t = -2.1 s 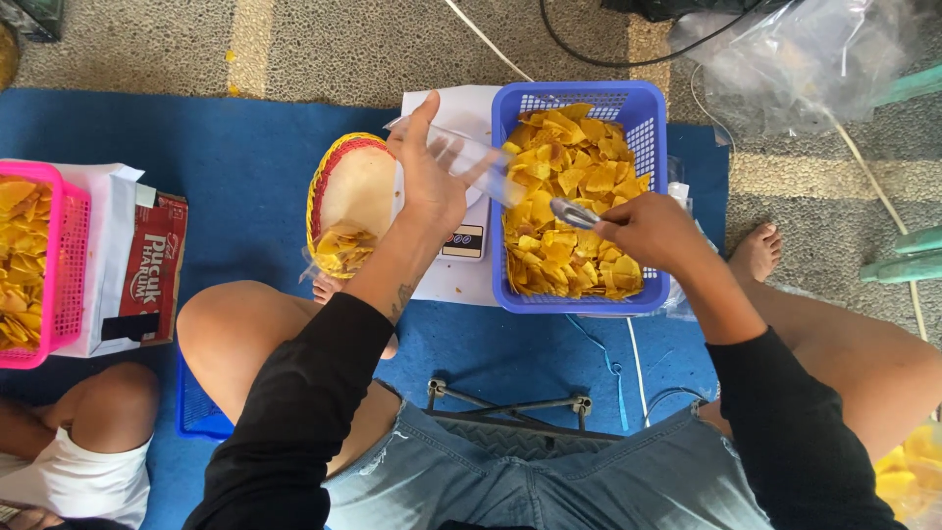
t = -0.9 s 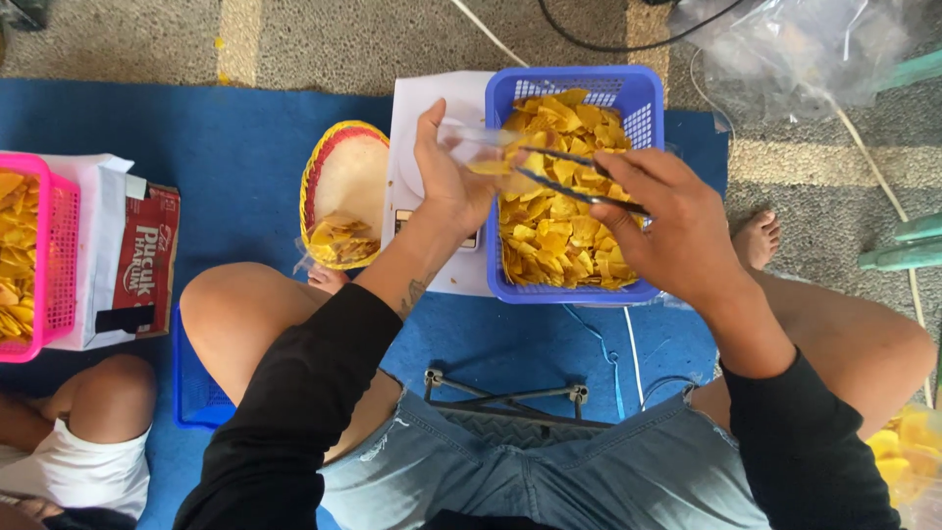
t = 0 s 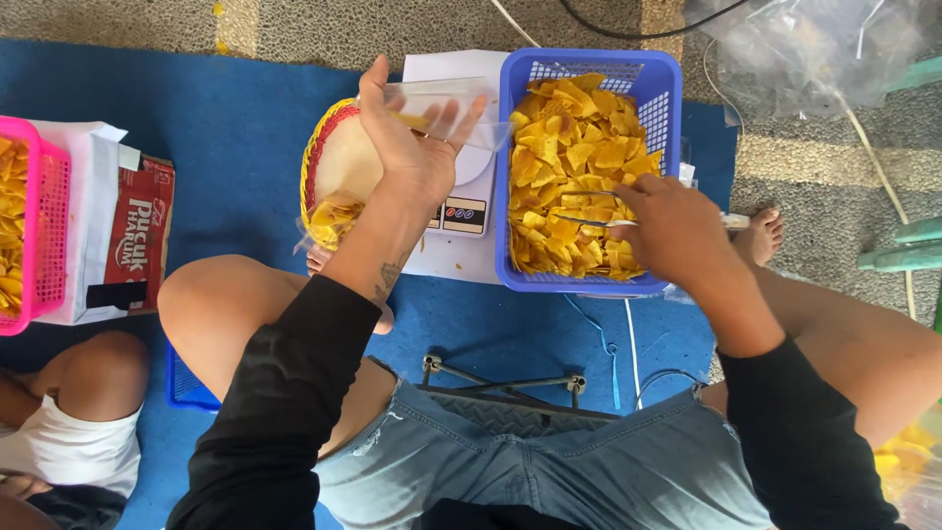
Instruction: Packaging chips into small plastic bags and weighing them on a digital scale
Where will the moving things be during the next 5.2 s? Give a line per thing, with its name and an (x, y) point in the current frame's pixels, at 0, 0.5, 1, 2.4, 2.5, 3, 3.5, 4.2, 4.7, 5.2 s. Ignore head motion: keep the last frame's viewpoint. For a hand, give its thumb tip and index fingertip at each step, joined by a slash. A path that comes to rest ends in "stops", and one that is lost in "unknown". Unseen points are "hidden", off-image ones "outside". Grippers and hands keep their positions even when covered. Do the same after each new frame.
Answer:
small clear plastic bag: (442, 113) (436, 103) (357, 69) (331, 68) (339, 73) (410, 82) (437, 87) (463, 117) (497, 132) (507, 135)
metal tongs: (615, 209) (614, 194) (604, 200) (604, 200) (604, 200) (597, 178) (605, 157) (630, 152) (645, 155) (626, 158)
left hand: (382, 64)/(399, 88) (369, 55)/(394, 77) (283, 43)/(336, 50) (250, 50)/(304, 49) (259, 48)/(305, 42) (346, 39)/(371, 57) (380, 33)/(393, 40) (407, 69)/(416, 89) (451, 87)/(471, 117) (465, 86)/(500, 121)
right hand: (613, 230)/(616, 187) (578, 226)/(617, 151) (433, 271)/(447, 219) (442, 282)/(445, 233) (498, 254)/(502, 214) (560, 211)/(606, 136) (603, 178)/(617, 142) (635, 165)/(631, 142) (646, 170)/(650, 137) (640, 174)/(646, 138)

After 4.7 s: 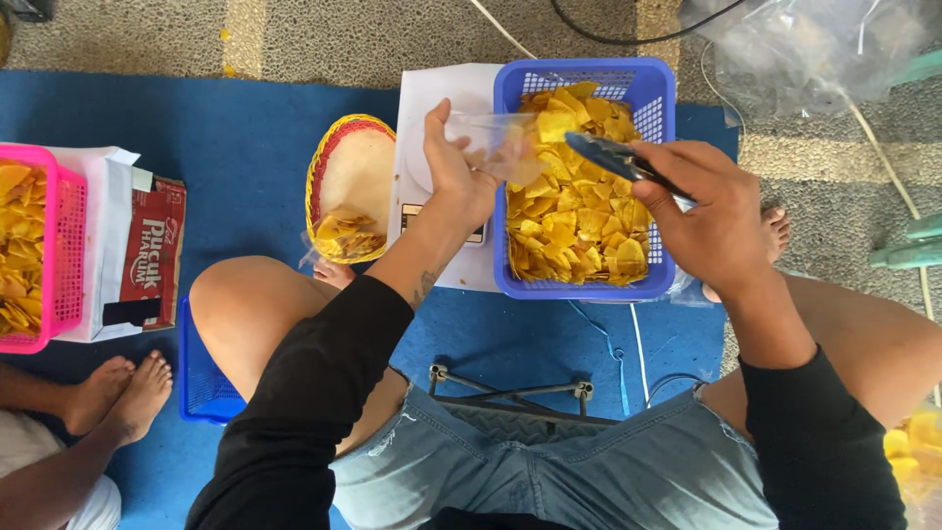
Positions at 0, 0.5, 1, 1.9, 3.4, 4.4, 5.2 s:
small clear plastic bag: (490, 144) (500, 147) (461, 149) (451, 147) (479, 145) (446, 156) (481, 150)
metal tongs: (630, 165) (611, 169) (617, 185) (612, 179) (652, 167) (639, 160) (594, 192)
left hand: (442, 103)/(465, 131) (455, 103)/(494, 134) (406, 110)/(428, 124) (393, 103)/(426, 137) (424, 102)/(461, 131) (390, 114)/(425, 144) (422, 112)/(467, 128)
right hand: (633, 179)/(635, 146) (627, 183)/(631, 148) (608, 201)/(618, 170) (609, 194)/(609, 170) (644, 179)/(660, 144) (636, 177)/(644, 154) (595, 203)/(601, 173)

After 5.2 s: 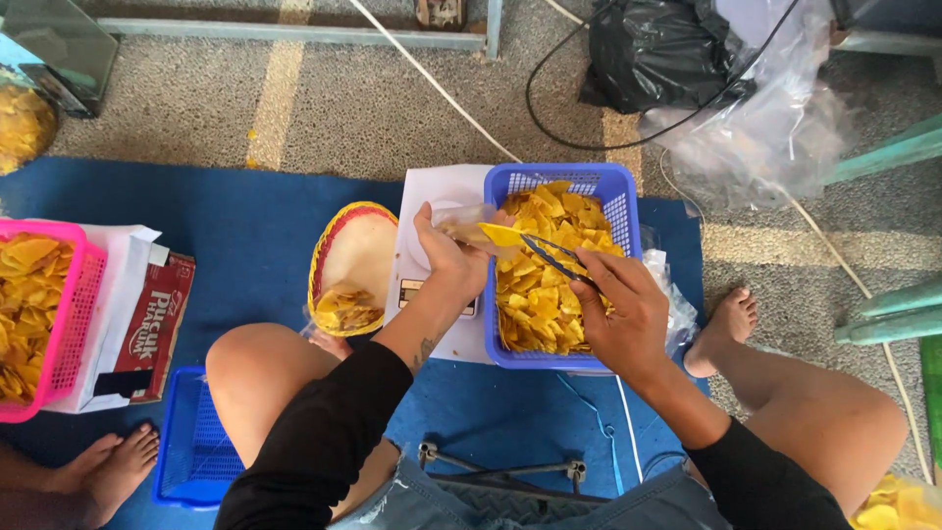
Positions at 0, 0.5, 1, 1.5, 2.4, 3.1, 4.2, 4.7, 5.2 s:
small clear plastic bag: (474, 231) (470, 236) (470, 238) (456, 240) (465, 241) (470, 243) (429, 209) (430, 215) (423, 217)
metal tongs: (571, 265) (559, 266) (592, 246) (600, 280) (623, 283) (597, 289) (585, 284) stops
left hand: (424, 199)/(461, 213) (424, 205)/(471, 209) (433, 201)/(459, 209) (422, 206)/(435, 220) (424, 203)/(441, 225) (423, 209)/(453, 215) (380, 192)/(429, 189) (382, 193)/(428, 187) (379, 198)/(420, 191)
right hand: (573, 275)/(576, 250) (561, 282)/(564, 253) (589, 263)/(602, 230) (602, 292)/(601, 269) (621, 286)/(612, 274) (596, 301)/(595, 276) unknown

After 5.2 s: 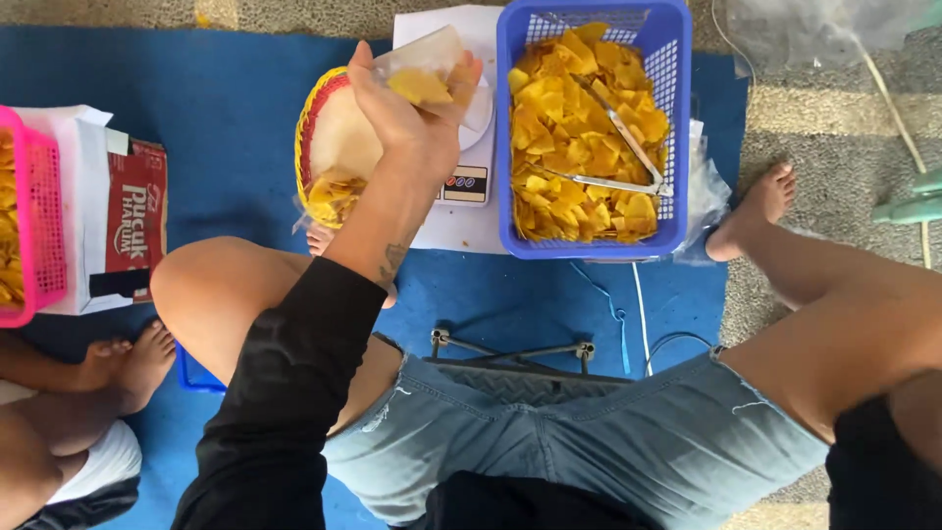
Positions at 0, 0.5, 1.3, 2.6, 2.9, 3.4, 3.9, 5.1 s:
small clear plastic bag: (421, 77) (433, 89) (435, 99) (452, 108) (452, 109) (478, 122) (466, 119) (477, 116)
metal tongs: (621, 159) (605, 149) (654, 129) (647, 152) (637, 135) (596, 129) (623, 117) (634, 115)
left hand: (360, 48)/(414, 40) (375, 55)/(419, 60) (370, 51)/(406, 68) (381, 53)/(406, 78) (383, 59)/(402, 80) (422, 83)/(459, 99) (415, 80)/(452, 93) (416, 74)/(454, 104)
right hand: (662, 161)/outside (569, 198)/(619, 111) (660, 147)/(664, 129) (651, 160)/(658, 169) (650, 146)/(647, 141) (597, 143)/(607, 112) (619, 132)/(637, 116) (637, 123)/(642, 110)

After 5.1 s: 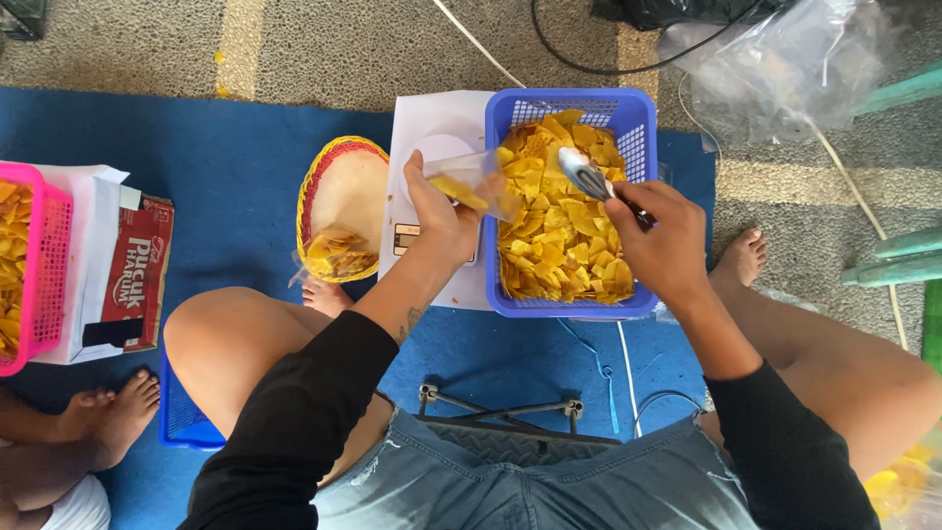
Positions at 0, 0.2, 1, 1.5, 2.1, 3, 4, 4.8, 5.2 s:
small clear plastic bag: (469, 184) (485, 194) (460, 190) (458, 189) (457, 188) (509, 189) (461, 183) stops
metal tongs: (606, 190) (602, 208) (598, 199) (559, 222) (564, 224) (620, 208) (605, 188) (570, 215) (588, 191)
left hand: (416, 150)/(449, 172) (433, 154)/(466, 172) (412, 160)/(450, 164) (403, 156)/(438, 168) (402, 152)/(434, 171) (460, 159)/(500, 175) (428, 137)/(458, 151) (410, 155)/(430, 163) (403, 148)/(429, 160)
right hand: (610, 196)/(614, 185) (604, 215)/(607, 196) (601, 211)/(610, 205) (561, 222)/(569, 237) (560, 233)/(564, 236) (622, 217)/(627, 201) (605, 207)/(617, 190) (559, 221)/(560, 212) (596, 200)/(597, 185)

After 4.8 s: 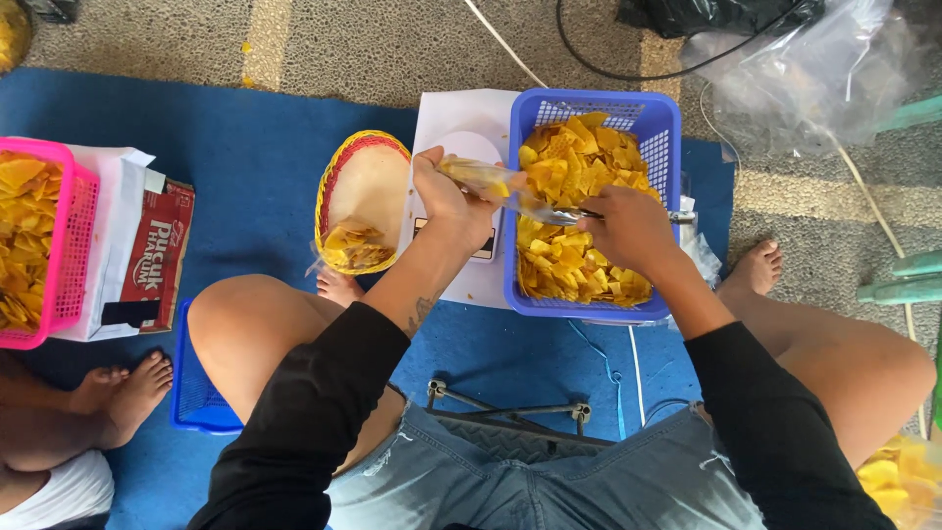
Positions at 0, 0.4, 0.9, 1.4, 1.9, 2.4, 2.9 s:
small clear plastic bag: (481, 180) (481, 179) (506, 176) (493, 179) (490, 175) (483, 178) (497, 180)
metal tongs: (592, 216) (613, 193) (635, 196) (653, 173) (604, 207) (592, 214) (627, 194)
left hand: (437, 150)/(455, 159) (431, 142)/(454, 156) (453, 146)/(481, 166) (444, 152)/(466, 165) (439, 145)/(461, 161) (433, 141)/(460, 159) (455, 149)/(481, 170)
right hand: (580, 222)/(581, 213) (621, 202)/(622, 187) (631, 212)/(645, 182) (650, 190)/(671, 164) (590, 213)/(608, 199) (585, 217)/(590, 209) (629, 207)/(631, 188)

